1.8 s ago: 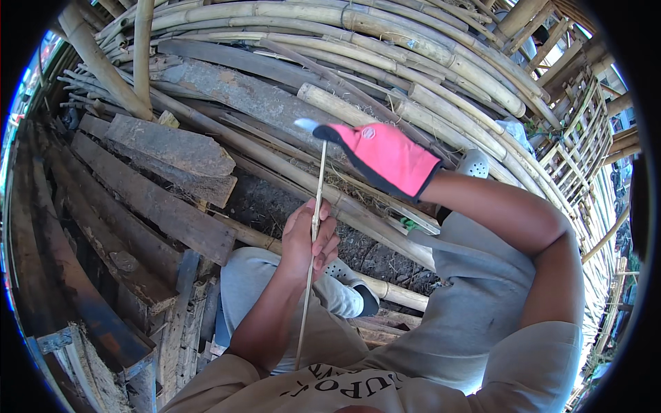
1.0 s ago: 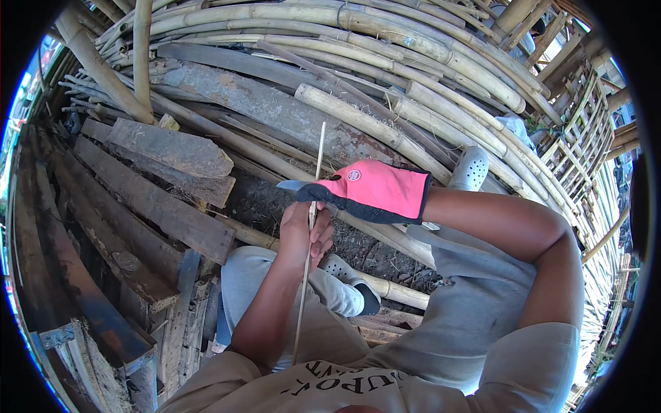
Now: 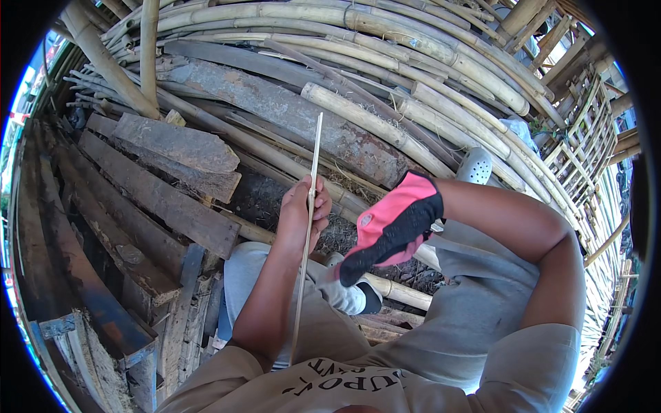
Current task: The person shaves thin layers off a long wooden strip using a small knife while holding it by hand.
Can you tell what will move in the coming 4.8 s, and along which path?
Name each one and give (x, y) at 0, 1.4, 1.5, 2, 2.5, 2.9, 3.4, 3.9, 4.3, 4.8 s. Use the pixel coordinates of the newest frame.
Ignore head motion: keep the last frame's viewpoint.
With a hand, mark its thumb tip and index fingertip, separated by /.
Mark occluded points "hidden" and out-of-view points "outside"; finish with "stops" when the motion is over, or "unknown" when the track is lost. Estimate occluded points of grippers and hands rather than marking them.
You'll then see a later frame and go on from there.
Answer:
long thin bamboo strip: (309, 229) (322, 237) (325, 239) (324, 238) (328, 239) (324, 240) (325, 238) (324, 235) (324, 238) (317, 239)
small knife: (335, 275) (335, 182) (352, 131) (334, 166) (335, 177) (327, 176) (325, 177) (351, 106) (320, 119) (313, 128)
left hand: (312, 177)/(319, 187) (321, 183)/(335, 199) (331, 189)/(345, 206) (327, 181)/(337, 200) (331, 182)/(342, 201) (327, 183)/(338, 201) (326, 185)/(335, 205) (329, 188)/(341, 199) (328, 190)/(338, 201) (320, 190)/(331, 203)
right hand: (361, 249)/(399, 242) (352, 179)/(361, 165) (374, 131)/(381, 123) (349, 164)/(368, 159) (346, 182)/(362, 161) (343, 163)/(365, 171) (340, 140)/(361, 157) (372, 118)/(357, 106) (343, 126)/(346, 125) (346, 148)/(327, 136)

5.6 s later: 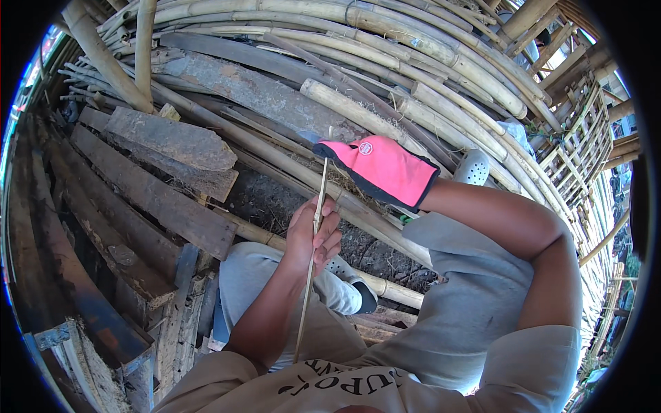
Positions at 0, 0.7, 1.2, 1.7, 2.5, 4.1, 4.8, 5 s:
small knife: (316, 140) (324, 149) (303, 178) (299, 187) (326, 131) (305, 168) (312, 151) (329, 123)
right hand: (334, 147)/(360, 161) (351, 158)/(344, 158) (343, 169)/(338, 155) (330, 165)/(347, 172) (361, 151)/(345, 136) (332, 159)/(345, 164) (342, 153)/(349, 148) (338, 154)/(367, 159)

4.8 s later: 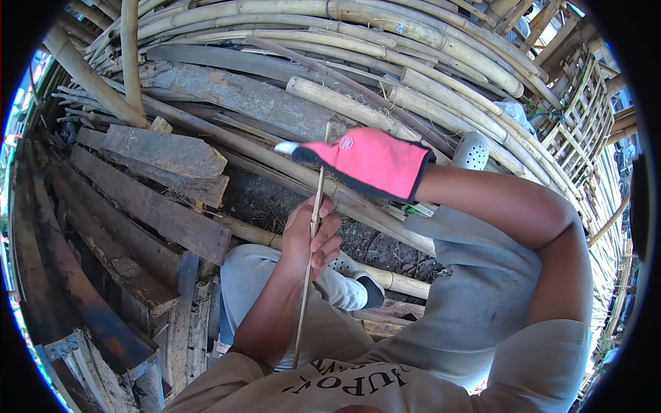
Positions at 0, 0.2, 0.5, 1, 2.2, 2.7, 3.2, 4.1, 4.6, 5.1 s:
long thin bamboo strip: (311, 244) (313, 243) (309, 244) (319, 243) (306, 240) (311, 241) (317, 240) (339, 240) (320, 239) (331, 242)
small knife: (293, 150) (308, 119) (294, 157) (297, 168) (306, 121) (314, 138) (338, 131) (375, 87) (316, 166) (387, 82)
left hand: (316, 198)/(324, 211) (317, 198)/(326, 209) (312, 195)/(322, 210) (317, 192)/(329, 210) (309, 195)/(317, 205) (323, 208)/(322, 212) (322, 207)/(323, 222) (338, 196)/(352, 216) (319, 186)/(334, 202) (334, 192)/(349, 209)
right hand: (322, 148)/(331, 143) (318, 150)/(352, 151) (328, 150)/(338, 145) (336, 155)/(333, 139) (337, 146)/(319, 125) (339, 152)/(337, 145) (351, 147)/(358, 158) (380, 83)/(394, 87) (333, 145)/(348, 149) (392, 64)/(402, 85)

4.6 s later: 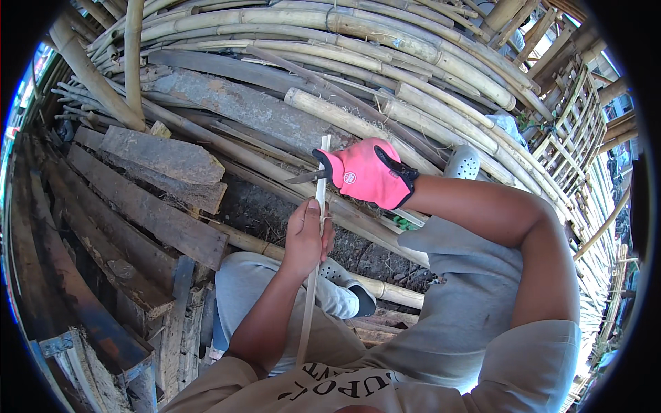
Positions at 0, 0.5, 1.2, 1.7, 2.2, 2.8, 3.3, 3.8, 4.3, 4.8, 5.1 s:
long thin bamboo strip: (316, 247) (326, 250) (323, 244) (341, 252) (321, 244) (308, 245) (297, 242) (304, 242) (310, 245) (304, 242) (308, 247)
small knife: (313, 176) (383, 96) (320, 179) (322, 175) (324, 171) (374, 100) (298, 176) (363, 99) (312, 182) (342, 125) (308, 184)
left hand: (315, 196)/(329, 211) (330, 201)/(344, 218) (319, 192)/(333, 204) (339, 204)/(353, 220) (317, 188)/(328, 208) (307, 192)/(321, 208) (292, 187)/(305, 199) (304, 189)/(316, 201) (305, 193)/(318, 209) (300, 188)/(316, 206) (304, 192)/(319, 210)
right hand: (330, 156)/(344, 161) (389, 79)/(398, 98) (331, 161)/(340, 165) (405, 68)/(414, 78) (344, 165)/(328, 145) (376, 89)/(388, 106) (319, 161)/(310, 144) (364, 91)/(376, 102) (326, 159)/(333, 153) (332, 122)/(355, 143) (321, 165)/(328, 160)

